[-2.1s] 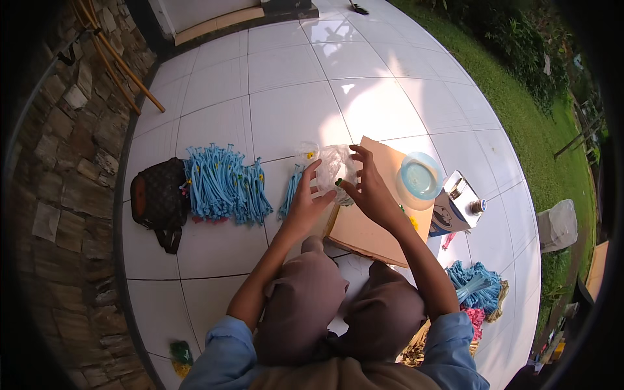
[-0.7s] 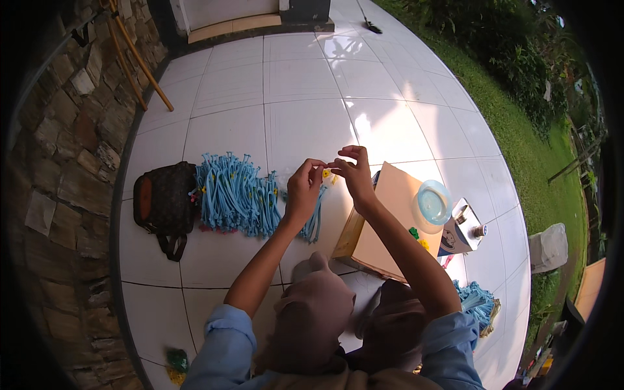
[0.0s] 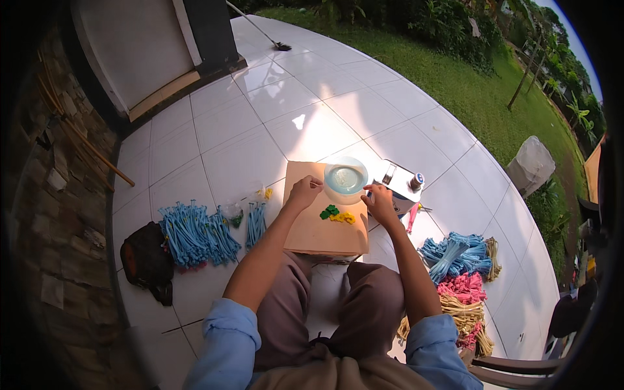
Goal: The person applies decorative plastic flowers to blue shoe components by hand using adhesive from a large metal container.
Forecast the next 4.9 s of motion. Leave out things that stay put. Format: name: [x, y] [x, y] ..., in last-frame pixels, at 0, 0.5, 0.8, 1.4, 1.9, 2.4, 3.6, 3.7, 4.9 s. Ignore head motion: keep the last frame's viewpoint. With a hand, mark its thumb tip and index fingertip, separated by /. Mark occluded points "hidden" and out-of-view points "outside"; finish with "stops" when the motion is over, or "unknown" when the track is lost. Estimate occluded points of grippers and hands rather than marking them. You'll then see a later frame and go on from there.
small green plastic flower: hidden hidden hidden hidden hidden [333, 211] [338, 199] [338, 199] [309, 204]
left hand: [321, 185]/[318, 184] [335, 190]/[329, 169] [334, 192]/[328, 171] [335, 190]/[323, 173] [333, 218]/[331, 211] [331, 211]/[330, 206] [335, 202]/[334, 194] [335, 202]/[334, 194] [307, 201]/[304, 198]
right hand: [361, 198]/[366, 187] [343, 204]/[344, 189] [343, 204]/[343, 191] [349, 203]/[351, 190] [356, 206]/[356, 197] [351, 210]/[348, 201] [347, 209]/[344, 198] [347, 209]/[344, 198] [383, 235]/[385, 234]

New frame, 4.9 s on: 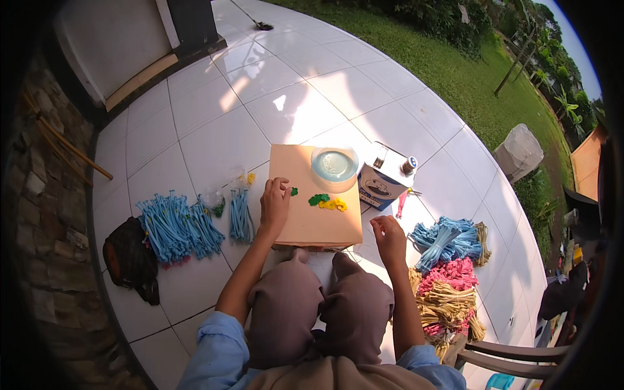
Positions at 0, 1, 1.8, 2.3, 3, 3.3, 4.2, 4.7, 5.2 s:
left hand: [291, 189]/[288, 185] [320, 177]/[311, 154] [320, 184]/[311, 158] [324, 187]/[308, 159] [320, 206]/[321, 196] [323, 204]/[324, 195] [329, 196]/[328, 195] [318, 202]/[317, 199] [394, 177]/[400, 157]
right hand: [374, 223]/[376, 221] [331, 191]/[332, 175] [338, 198]/[343, 182] [336, 197]/[337, 182] [339, 212]/[334, 200] [349, 199]/[343, 193] [342, 207]/[342, 194] [387, 202]/[384, 200] [400, 169]/[412, 156]

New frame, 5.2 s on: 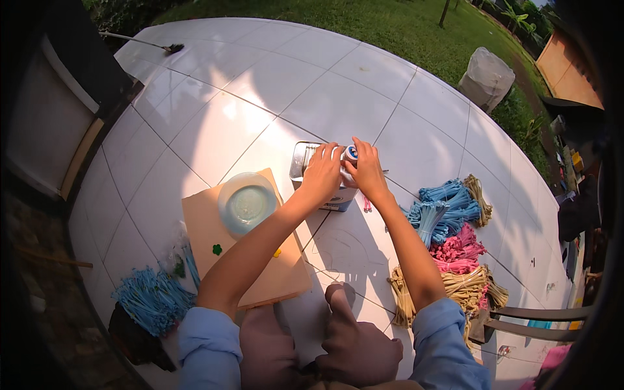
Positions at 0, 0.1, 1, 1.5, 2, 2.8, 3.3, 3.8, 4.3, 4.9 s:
large blue and white metal adhesive can: [324, 175] [323, 174] [334, 174] [327, 174] [358, 158] [168, 202] [168, 212] [171, 208] [165, 207] [164, 209]
small blue and white can cap: [351, 153] [349, 153] [365, 235] stops
left hand: [340, 176]/[337, 149] [344, 178]/[341, 149] [331, 177]/[325, 151] [331, 170]/[306, 140] [355, 133]/[305, 94] [124, 248]/[153, 216] [127, 244]/[126, 234] [128, 229]/[123, 222] [128, 231]/[110, 217] [123, 239]/[90, 218]
right hand: [345, 162]/[355, 140] [344, 162]/[351, 142] [355, 240]/[372, 222] [336, 196]/[367, 147] [361, 195]/[436, 133] [145, 205]/[254, 122] [203, 209]/[236, 176] [220, 208]/[244, 196] [226, 214]/[237, 209] [226, 218]/[238, 214]

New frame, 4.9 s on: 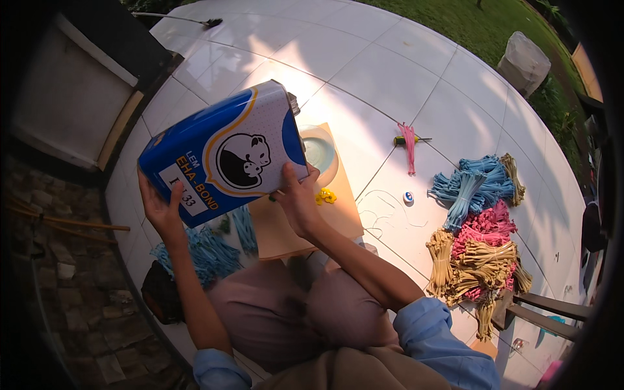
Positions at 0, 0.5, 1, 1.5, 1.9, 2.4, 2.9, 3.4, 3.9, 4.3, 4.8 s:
large blue and white metal adhesive can: [224, 154] [217, 161] [220, 166] [218, 168] [223, 168] [200, 163] [169, 175] [215, 185] [311, 202] [450, 208] [411, 229]
left hand: [180, 181]/[144, 163] [168, 185]/[140, 168] [174, 187]/[149, 169] [174, 192]/[150, 177] [177, 201]/[158, 192] [165, 208]/[186, 201] [179, 206]/[201, 191] [166, 202]/[179, 173] [242, 201]/[239, 125] [432, 197]/[416, 142] [401, 232]/[384, 198]
right hand: [288, 162]/[295, 162] [275, 173]/[284, 170] [273, 174]/[285, 172] [270, 172]/[284, 171] [261, 173]/[285, 162] [217, 190]/[228, 150] [161, 227]/[156, 115] [204, 225]/[271, 107] [343, 247]/[465, 131] [452, 246]/[529, 193] [411, 263]/[458, 221]

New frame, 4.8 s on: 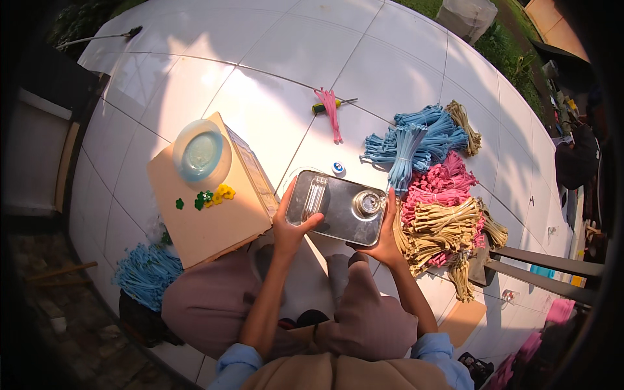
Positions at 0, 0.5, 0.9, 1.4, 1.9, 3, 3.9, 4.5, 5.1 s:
large blue and white metal adhesive can: [336, 208] [327, 195] [337, 197] [340, 199] [335, 195] [331, 191] hidden [98, 351] [156, 350]
small blue and white can cap: [338, 169] [338, 169] [338, 169] [344, 165] [364, 187] [363, 186] hidden [56, 312] [137, 332]
left hand: [323, 214]/[297, 178] [312, 201]/[289, 167] [318, 182]/[319, 168] [314, 180]/[318, 169] [317, 175]/[319, 167] [317, 188]/[302, 182] [51, 300]/[40, 217] [107, 361]/[101, 341] [164, 362]/[159, 359]
right hand: [347, 245]/[394, 188] [345, 237]/[378, 175] [357, 171]/[349, 157] [345, 172]/[340, 159] [369, 201]/[363, 175] [341, 233]/[366, 177] unknown

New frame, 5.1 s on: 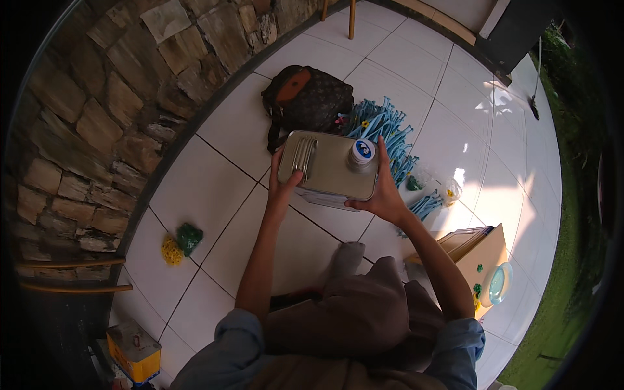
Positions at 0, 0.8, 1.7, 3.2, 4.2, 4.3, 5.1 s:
large blue and white metal adhesive can: [329, 169] [323, 179] [319, 179] [325, 181] stops
small blue and white can cap: [364, 150] [349, 166] stops
small green plastic flower: hidden hidden hidden [474, 282] [485, 275] [485, 275] [495, 283]
left hand: [304, 172]/[289, 144] [304, 179]/[288, 157] [335, 168]/[335, 158] [470, 284]/[472, 279] [483, 272]/[483, 268] [483, 271]/[483, 268] [495, 279]/[493, 277]
right hand: [348, 203]/[384, 138] [339, 210]/[364, 154] [352, 170]/[358, 138] [472, 306]/[474, 302] [482, 291]/[490, 288] [482, 290]/[491, 287] [481, 294]/[495, 287]

